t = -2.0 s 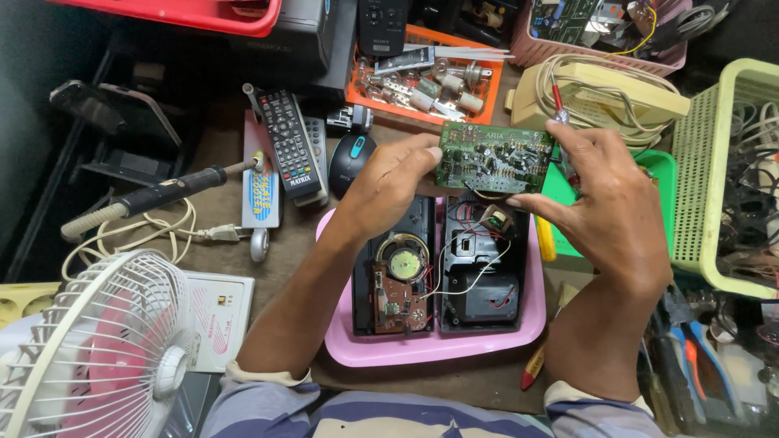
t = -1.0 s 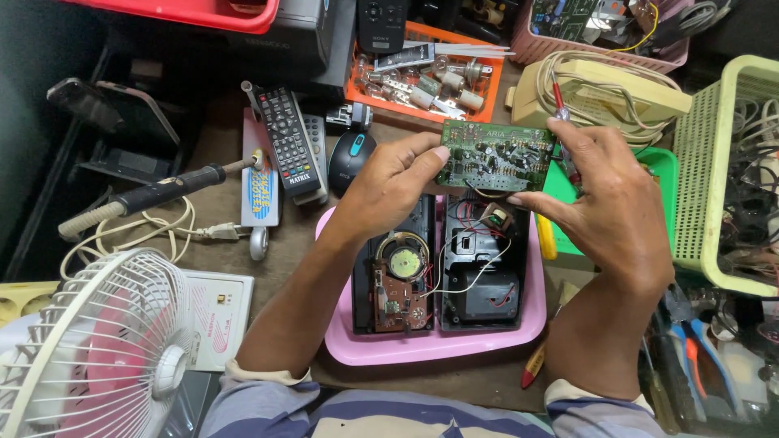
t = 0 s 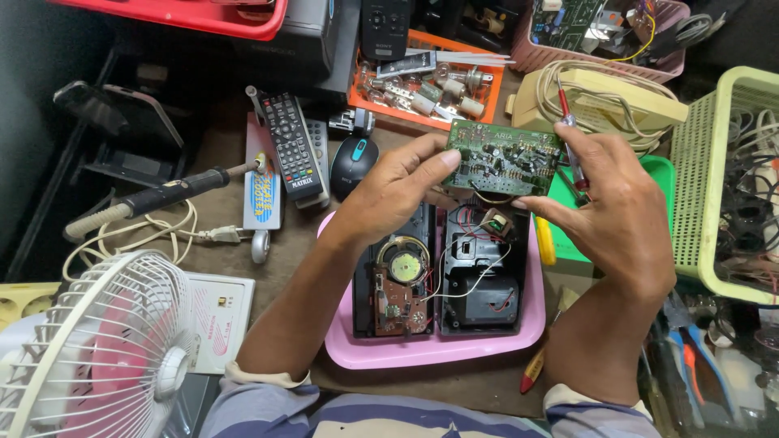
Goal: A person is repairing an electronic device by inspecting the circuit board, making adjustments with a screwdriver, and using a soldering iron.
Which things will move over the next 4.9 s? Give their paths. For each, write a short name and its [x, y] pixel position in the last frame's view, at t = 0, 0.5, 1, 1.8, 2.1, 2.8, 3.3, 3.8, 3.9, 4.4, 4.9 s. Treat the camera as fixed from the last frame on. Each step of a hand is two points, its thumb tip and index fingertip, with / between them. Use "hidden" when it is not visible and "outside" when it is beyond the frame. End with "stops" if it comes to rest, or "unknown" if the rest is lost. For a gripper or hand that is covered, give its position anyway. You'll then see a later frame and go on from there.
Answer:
green circuit board with brown underside: [502, 158] [505, 155] [502, 158] [485, 141] [480, 135] [479, 133] [479, 133] [476, 129] stops
red-shaft screwdriver with clear handle: [571, 136] [577, 137] [570, 133] [614, 160] [604, 196] [579, 205] [569, 201] [552, 199] [551, 197] [538, 198] [590, 200]
left hand: [454, 158]/[475, 158] [465, 191]/[474, 148] [459, 160]/[478, 150] [442, 147]/[455, 134] [437, 141]/[455, 130] [438, 139]/[449, 120] [442, 142]/[454, 126] [440, 139]/[454, 128] [436, 136]/[453, 124] [433, 134]/[432, 113] [431, 134]/[423, 110]
right hand: [522, 203]/[559, 126] [526, 201]/[564, 121] [521, 201]/[559, 125] [597, 175]/[607, 154] [596, 203]/[603, 185] [574, 212]/[577, 195] [562, 211]/[563, 196] [537, 214]/[539, 193] [535, 215]/[550, 183] [527, 216]/[528, 191] [582, 206]/[590, 188]

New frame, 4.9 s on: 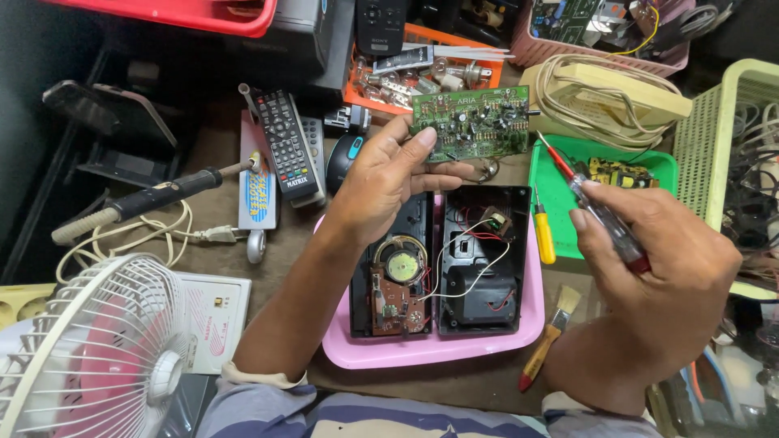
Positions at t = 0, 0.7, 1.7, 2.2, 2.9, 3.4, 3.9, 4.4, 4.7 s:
green circuit board with brown underside: [471, 124] [474, 126] [473, 123] [471, 121] [470, 120] [468, 120] [469, 118] [489, 146] [495, 146]
red-shaft screwdriver with clear handle: [590, 201] [584, 206] [587, 193] [586, 199] [576, 199] [567, 193] [608, 199] [646, 209] [635, 215]
left hand: [428, 133]/[420, 107] [431, 135]/[444, 117] [428, 135]/[447, 122] [426, 133]/[443, 127] [427, 131]/[443, 128] [424, 131]/[442, 124] [424, 132]/[440, 124] [447, 153]/[466, 136] [452, 152]/[471, 134]
right hand: [583, 206]/[591, 188] [576, 213]/[581, 194] [582, 197]/[590, 176] [576, 207]/[593, 189] [565, 207]/[580, 189] [554, 214]/[563, 185] [602, 213]/[615, 194] [635, 214]/[652, 194] [622, 218]/[643, 195]

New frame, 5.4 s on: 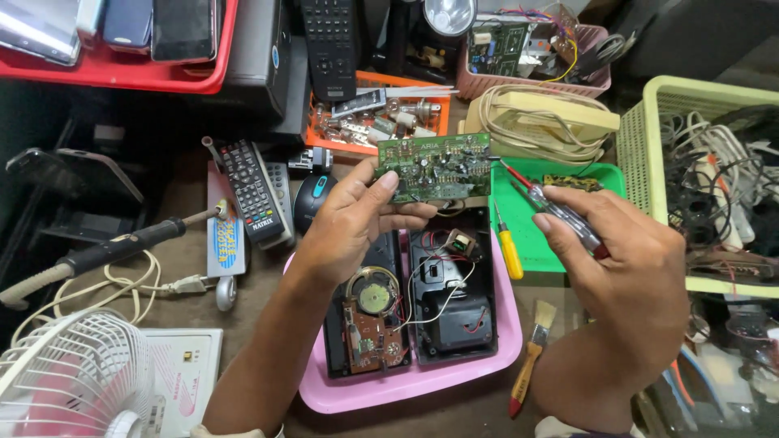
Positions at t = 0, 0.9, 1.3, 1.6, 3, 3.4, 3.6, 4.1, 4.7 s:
green circuit board with brown underside: [435, 168] [435, 175] [438, 174] [440, 177] [447, 181] stops
red-shaft screwdriver with clear handle: [550, 204] [546, 197] [555, 194] [554, 209] [568, 230] [564, 232] [562, 233] [555, 236] [574, 236]
left hand: [392, 177]/[409, 158] [394, 185]/[413, 170] [398, 184]/[416, 171] [400, 185]/[419, 174] [402, 188]/[421, 182] stops
right hand: [542, 217]/[547, 195] [545, 210]/[547, 186] [554, 206]/[557, 183] [550, 221]/[556, 196] [562, 240]/[570, 216] [556, 242]/[565, 219] [556, 244]/[564, 219] [544, 249]/[554, 222] [564, 242]/[580, 219]

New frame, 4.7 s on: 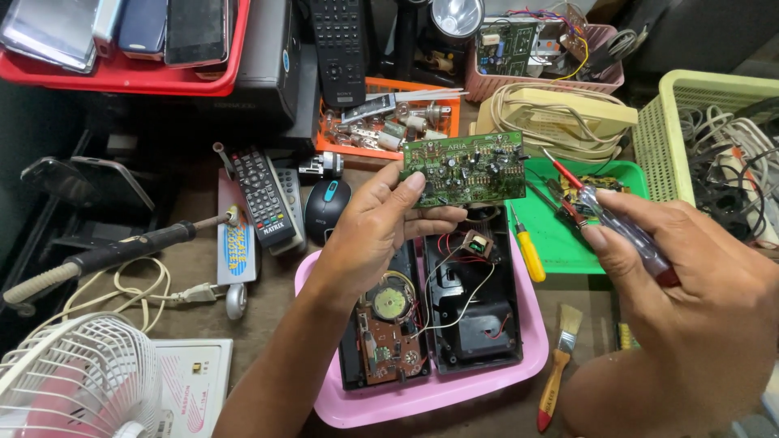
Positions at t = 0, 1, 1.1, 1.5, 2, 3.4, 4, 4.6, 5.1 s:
green circuit board with brown underside: [464, 169] [468, 173] [468, 172] [470, 172] [471, 174] [475, 178] [472, 178] [474, 183] [462, 186]
red-shaft screwdriver with clear handle: [605, 213] [502, 236] [500, 237] [506, 236] [525, 232] [542, 235] [612, 171] [552, 149] [532, 149]
left hand: [419, 178]/[439, 170] [428, 187]/[450, 171] [428, 187]/[452, 171] [428, 188]/[453, 169] [429, 190]/[453, 166] [426, 187]/[450, 167] [421, 185]/[447, 167] [421, 187]/[450, 168] [452, 228]/[426, 130]
right hand: [594, 219]/[610, 195] [494, 268]/[499, 226] [494, 269]/[498, 226] [497, 266]/[503, 224] [512, 262]/[522, 221] [538, 266]/[541, 226] [592, 197]/[595, 173] [507, 234]/[538, 145] [489, 230]/[517, 147]

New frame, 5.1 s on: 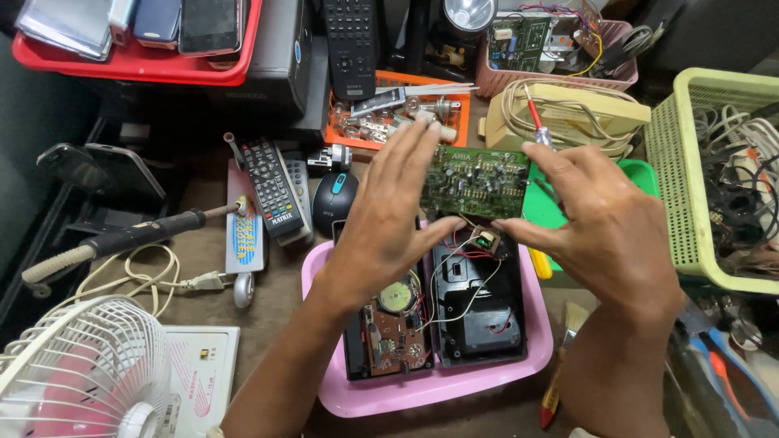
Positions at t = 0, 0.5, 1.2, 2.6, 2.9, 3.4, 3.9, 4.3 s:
green circuit board with brown underside: [472, 183] [420, 150] [405, 157] [413, 167] [411, 166] [413, 167] [411, 162] [409, 157]
red-shaft screwdriver with clear handle: [544, 146] [533, 154] [485, 164] [480, 164] [489, 179] [489, 185] [489, 211] [480, 195]
left hand: [460, 224]/[438, 125] [443, 181]/[404, 141] [394, 140]/[431, 163] [407, 150]/[434, 151] [404, 146]/[433, 153] [404, 147]/[434, 157] [402, 146]/[430, 146] [404, 145]/[420, 130]
right hand: [498, 228]/[529, 144] [489, 214]/[516, 143] [475, 193]/[467, 170] [477, 187]/[472, 167] [486, 204]/[481, 178] [492, 212]/[485, 185] [492, 239]/[480, 211] [485, 220]/[488, 163]

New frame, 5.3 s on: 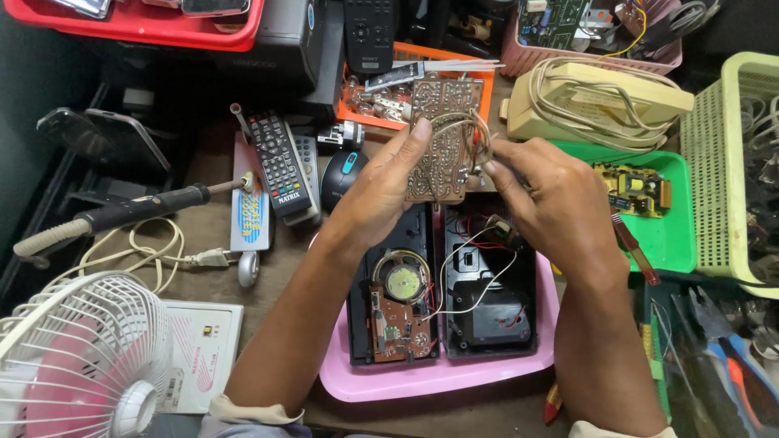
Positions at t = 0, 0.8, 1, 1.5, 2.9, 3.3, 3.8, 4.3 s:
red-shaft screwdriver with clear handle: [497, 161] [496, 173] [495, 172] [578, 177] [515, 136] [508, 138] [546, 128] [490, 163]
left hand: [426, 124]/[469, 123] [430, 128]/[471, 135] [425, 124]/[467, 130] [423, 125]/[455, 118] [436, 133]/[464, 117] [429, 129]/[460, 122] [428, 129]/[452, 116] [427, 126]/[464, 124]
right hand: [491, 167]/[491, 148] [486, 180]/[477, 159] [491, 182]/[488, 153] [581, 187]/[578, 160] [516, 139]/[518, 132] [509, 145]/[510, 140] [548, 141]/[553, 129] [490, 180]/[495, 157]

